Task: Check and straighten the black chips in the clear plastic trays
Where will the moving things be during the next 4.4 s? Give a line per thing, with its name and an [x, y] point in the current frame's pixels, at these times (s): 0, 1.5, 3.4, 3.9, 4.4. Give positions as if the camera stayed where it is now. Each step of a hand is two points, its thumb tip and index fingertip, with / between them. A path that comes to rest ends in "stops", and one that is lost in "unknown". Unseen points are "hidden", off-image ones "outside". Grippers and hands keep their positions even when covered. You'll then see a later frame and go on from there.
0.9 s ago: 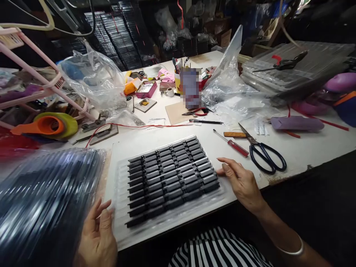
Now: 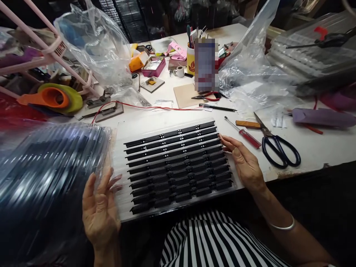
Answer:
clear tray of black chips: [175, 167] [170, 168] [179, 156] [179, 156] [175, 158]
right hand: [233, 149]/[224, 137] [221, 153]/[213, 140] unknown

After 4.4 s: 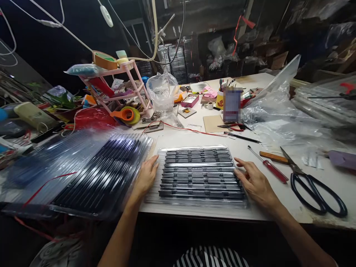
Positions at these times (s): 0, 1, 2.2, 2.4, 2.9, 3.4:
left hand: [158, 163]/[159, 156] [163, 171]/[163, 158] [151, 158]/[151, 168] [158, 159]/[154, 160] [172, 173]/[173, 161] [167, 172]/[168, 160]
right hand: [236, 169]/[234, 158] [215, 175]/[212, 159] [233, 157]/[237, 167] [231, 159]/[235, 163] [227, 180]/[217, 168] [223, 174]/[216, 163]

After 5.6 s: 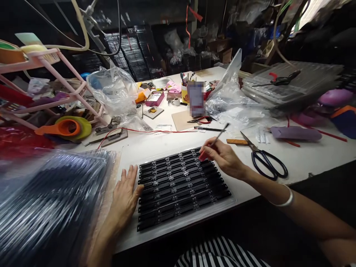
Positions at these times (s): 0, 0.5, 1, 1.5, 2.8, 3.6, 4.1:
red-handled screwdriver: [213, 143] [209, 130] [235, 161] [227, 158] [225, 166] [258, 156] [257, 154]
clear tray of black chips: [178, 187] [179, 184] [182, 183] [174, 175] [170, 175] [178, 175] [178, 175]
left hand: [142, 181]/[136, 165] [144, 182]/[137, 167] [132, 195]/[129, 178] [141, 178]/[132, 164] [152, 188]/[145, 171] [105, 199]/[115, 181] [114, 198]/[123, 180]
right hand: [209, 148]/[206, 147] [196, 138]/[196, 141] [232, 165]/[229, 168] [222, 159]/[221, 162] [219, 175]/[213, 173] [246, 154]/[243, 154] [245, 154]/[243, 152]

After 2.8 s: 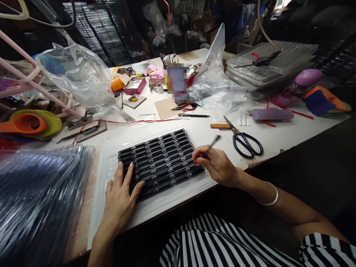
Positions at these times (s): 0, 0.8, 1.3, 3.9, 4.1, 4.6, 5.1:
red-handled screwdriver: [207, 150] [237, 139] [236, 138] hidden [220, 137] stops
clear tray of black chips: [156, 165] [164, 163] [164, 163] [164, 163] [164, 163] [157, 164] [158, 164]
clear ribbed plastic tray cover: hidden hidden hidden [161, 151] [166, 162] [157, 162] [159, 162]
left hand: [140, 179]/[131, 163] [86, 195]/[97, 177] [97, 193]/[107, 175] [91, 199]/[93, 186] [107, 199]/[107, 189] [144, 167]/[137, 153] [131, 173]/[128, 161]
right hand: [201, 159]/[196, 158] [228, 138]/[226, 138] [227, 137]/[226, 136] unknown

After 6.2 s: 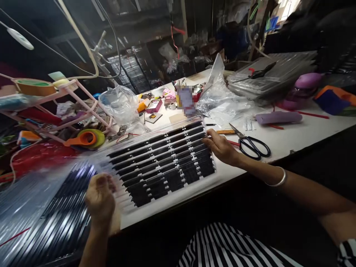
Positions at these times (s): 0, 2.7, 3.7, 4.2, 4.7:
clear tray of black chips: [159, 165] [286, 191] [269, 189] [297, 208] hidden
clear ribbed plastic tray cover: [159, 165] [283, 191] [268, 188] [297, 208] hidden
left hand: [101, 184]/[112, 174] [274, 204]/[261, 207] [270, 170]/[267, 169] unknown
right hand: [205, 140]/[204, 140] [330, 167]/[337, 166] [310, 199]/[312, 200] unknown

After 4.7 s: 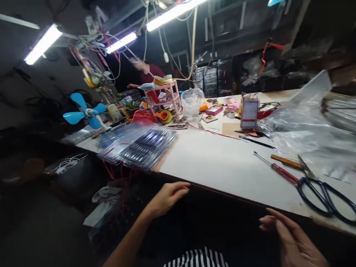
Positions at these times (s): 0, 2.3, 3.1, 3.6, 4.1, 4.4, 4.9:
clear tray of black chips: [149, 145] [208, 169] [201, 170] [204, 165] [211, 167] [209, 170] [207, 171]
clear ribbed plastic tray cover: [149, 144] [208, 164] [203, 158] [178, 145] [151, 132] stops
left hand: [188, 194]/[189, 188] [175, 171]/[180, 168] [172, 163]/[172, 157] unknown

